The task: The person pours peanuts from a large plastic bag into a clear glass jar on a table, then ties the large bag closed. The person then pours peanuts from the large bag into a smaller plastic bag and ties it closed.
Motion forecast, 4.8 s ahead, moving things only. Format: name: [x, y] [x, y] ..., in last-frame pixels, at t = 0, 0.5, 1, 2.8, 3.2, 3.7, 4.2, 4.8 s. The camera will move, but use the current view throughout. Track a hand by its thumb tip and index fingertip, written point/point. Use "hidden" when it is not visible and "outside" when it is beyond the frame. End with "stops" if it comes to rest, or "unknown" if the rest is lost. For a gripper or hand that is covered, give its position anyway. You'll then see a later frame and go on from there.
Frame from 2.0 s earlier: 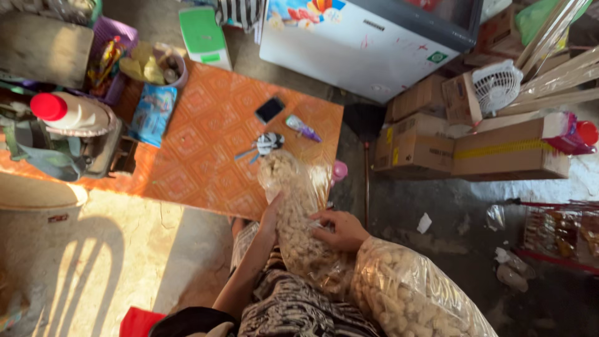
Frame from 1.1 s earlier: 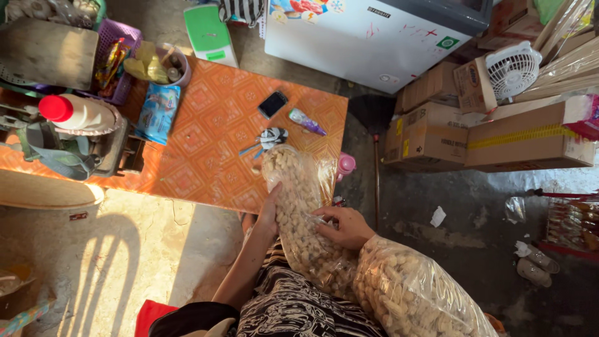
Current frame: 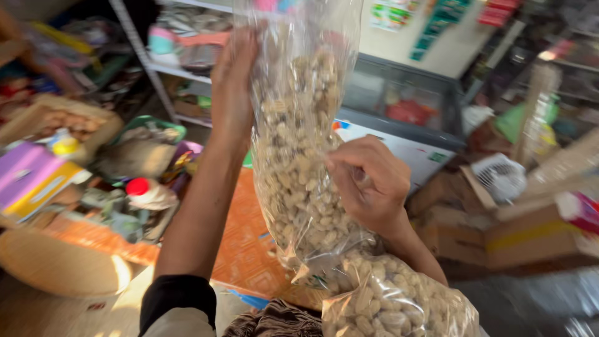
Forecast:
large clear plastic bag of peanuts: [314, 197] [185, 131] [168, 137] [184, 163] [181, 166] [182, 159] [189, 152] [180, 149]
clear jar of peanuts: [299, 239] [299, 239] [299, 239] [299, 239] [299, 239] [299, 239] [298, 229] [296, 214]
left hand: [247, 40]/[259, 26] outside [115, 52]/[111, 85] [119, 152]/[121, 155] [114, 154]/[117, 158] [128, 150]/[132, 154] [141, 144]/[145, 152] [143, 140]/[156, 150]
right hand: [333, 157]/[334, 155] [201, 92]/[201, 85] [187, 164]/[187, 159] [305, 188]/[304, 185] [314, 194]/[315, 190] [300, 206]/[300, 199] [287, 220]/[286, 205] [282, 210]/[287, 193]

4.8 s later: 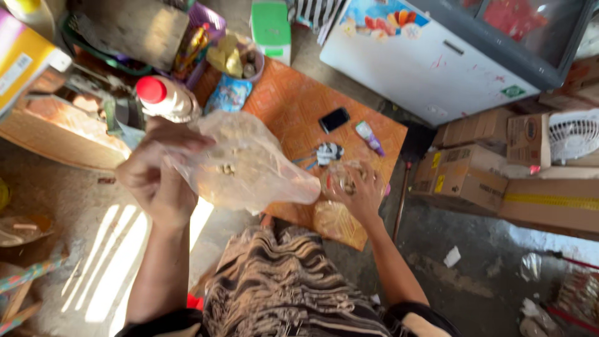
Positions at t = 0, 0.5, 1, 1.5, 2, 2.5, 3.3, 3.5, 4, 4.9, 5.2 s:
large clear plastic bag of peanuts: [239, 164] [241, 171] [228, 185] [202, 217] [220, 260] [280, 191] [299, 182] [291, 182] [285, 175] [276, 176] [268, 181]
clear jar of peanuts: [344, 182] [346, 191] [352, 199] stops
left hand: [177, 157]/[196, 156] [178, 163]/[194, 158] [163, 159]/[182, 149] [135, 141]/[155, 135] [241, 234]/[243, 223] [292, 155]/[309, 166] [302, 196]/[307, 197] [308, 217]/[305, 199] [300, 184]/[298, 183] [281, 197]/[286, 193] [280, 198]/[285, 199]
right hand: [335, 186]/[347, 168] [337, 192]/[347, 178] [312, 169]/[298, 136] [241, 133]/[257, 132] [264, 223]/[266, 212] [355, 143]/[347, 143] [410, 128]/[405, 133] [401, 120]/[397, 128] [304, 189]/[286, 167] [298, 207]/[270, 183] [275, 202]/[272, 172]

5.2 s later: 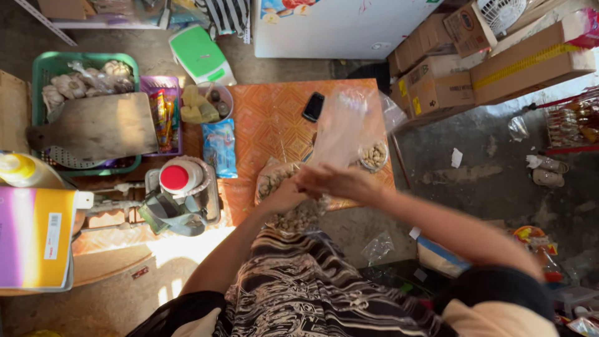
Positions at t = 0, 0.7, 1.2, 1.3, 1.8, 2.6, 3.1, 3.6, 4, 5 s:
large clear plastic bag of peanuts: [299, 187] [314, 196] [315, 187] [315, 191] [308, 192] [311, 195] [309, 196] [309, 196] [310, 196] [295, 196]
left hand: [316, 194]/[320, 192] [350, 188]/[345, 172] [356, 191]/[344, 196] [356, 196]/[342, 199] [353, 194]/[356, 176] [356, 197]/[344, 199] [330, 174]/[334, 185] [317, 161]/[320, 183] [319, 161]/[321, 185] [340, 195]/[329, 174]
right hand: [318, 200]/[301, 177] [348, 183]/[340, 198] [351, 198]/[324, 167] [355, 175]/[337, 155] [361, 195]/[358, 203] [354, 171]/[351, 163] [343, 173]/[338, 171] [337, 153]/[331, 152] [338, 157]/[333, 148] [347, 165]/[356, 166]

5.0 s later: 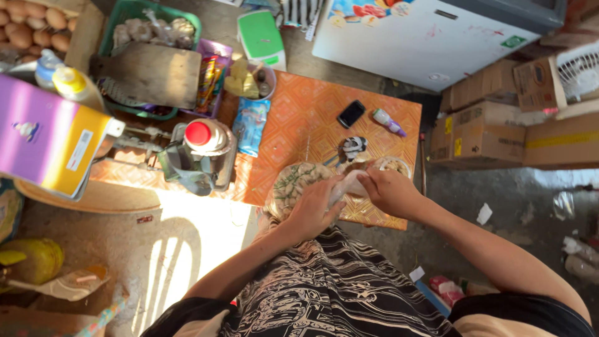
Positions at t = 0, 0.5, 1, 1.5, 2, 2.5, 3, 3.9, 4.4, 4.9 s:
large clear plastic bag of peanuts: [301, 190] [304, 189] [300, 186] [300, 183] [303, 186] [298, 181] [300, 181] [291, 173] [292, 169] [291, 175]
blue plastic tie string: [331, 160] [331, 160] [331, 160] [326, 127] [318, 134] [347, 148] [304, 169] [331, 190] [306, 195] [309, 169]
left hand: [343, 204]/[340, 181] [357, 191]/[353, 167] [311, 168]/[311, 182] [312, 175]/[311, 173] [307, 179]/[312, 166] [298, 165]/[305, 153] [300, 162]/[296, 160] [283, 158]/[283, 164] [288, 159]/[286, 167] [297, 167]/[299, 170]
right hand: [361, 178]/[370, 184] [364, 171]/[360, 190] [332, 129]/[332, 133] [322, 126]/[325, 124] [316, 147]/[315, 146] [342, 155]/[343, 155] [294, 175]/[302, 174] [323, 191]/[320, 185] [286, 206]/[287, 200] [299, 177]/[304, 164]

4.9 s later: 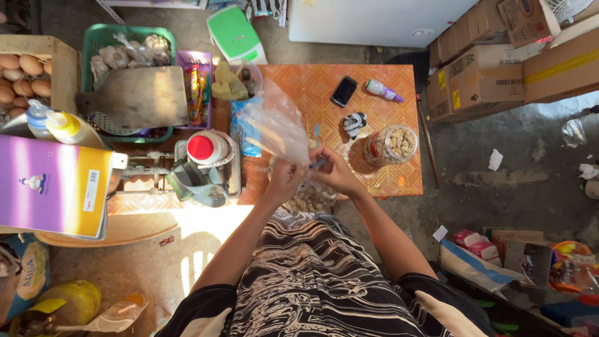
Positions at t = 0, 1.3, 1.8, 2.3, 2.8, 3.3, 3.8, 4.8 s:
large clear plastic bag of peanuts: [299, 173] [306, 168] [307, 166] [305, 175] [311, 165] [308, 161] [304, 165] [309, 171]
blue plastic tie string: [316, 163] [316, 170] [298, 177] [306, 166] [312, 147] [319, 184] [322, 158] [310, 169]
left hand: [303, 164]/[306, 166] [303, 153]/[298, 162] [301, 158]/[291, 167] [303, 175]/[300, 182] [313, 172]/[313, 168] [315, 172]/[315, 172] [323, 189]/[322, 185] [319, 173]/[318, 167]
right hand: [309, 173]/[310, 159] [323, 195]/[324, 197] [277, 193]/[276, 183] [321, 179]/[317, 181] [319, 148]/[321, 154] [320, 155]/[326, 158] [317, 155]/[325, 158] [325, 153]/[326, 162]

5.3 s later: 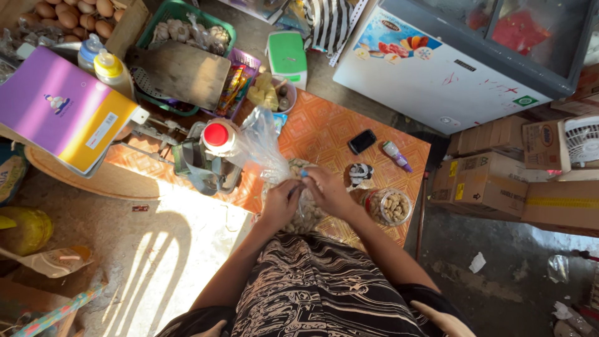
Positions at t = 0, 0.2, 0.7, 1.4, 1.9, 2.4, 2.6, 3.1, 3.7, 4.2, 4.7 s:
large clear plastic bag of peanuts: [292, 187] [292, 186] [289, 176] [287, 174] [292, 181] [289, 176] [287, 175] [288, 181] [287, 177] [289, 174] [285, 176]
left hand: [300, 188]/[303, 184] [298, 183]/[299, 178] [297, 179]/[296, 176] [304, 184]/[306, 177] [297, 177]/[297, 175] [297, 179]/[299, 177] [290, 186]/[293, 183] [287, 180]/[291, 180] [292, 176]/[295, 183] [293, 169]/[295, 165] [290, 175]/[289, 170]
right hand: [305, 182]/[304, 177] [309, 184]/[306, 178] [298, 183]/[304, 177] [302, 181]/[305, 176] [306, 184]/[306, 175] [304, 182]/[308, 179] [318, 172]/[322, 171] [321, 158]/[321, 158] [291, 149]/[292, 136] [317, 158]/[318, 158] [294, 178]/[291, 169]

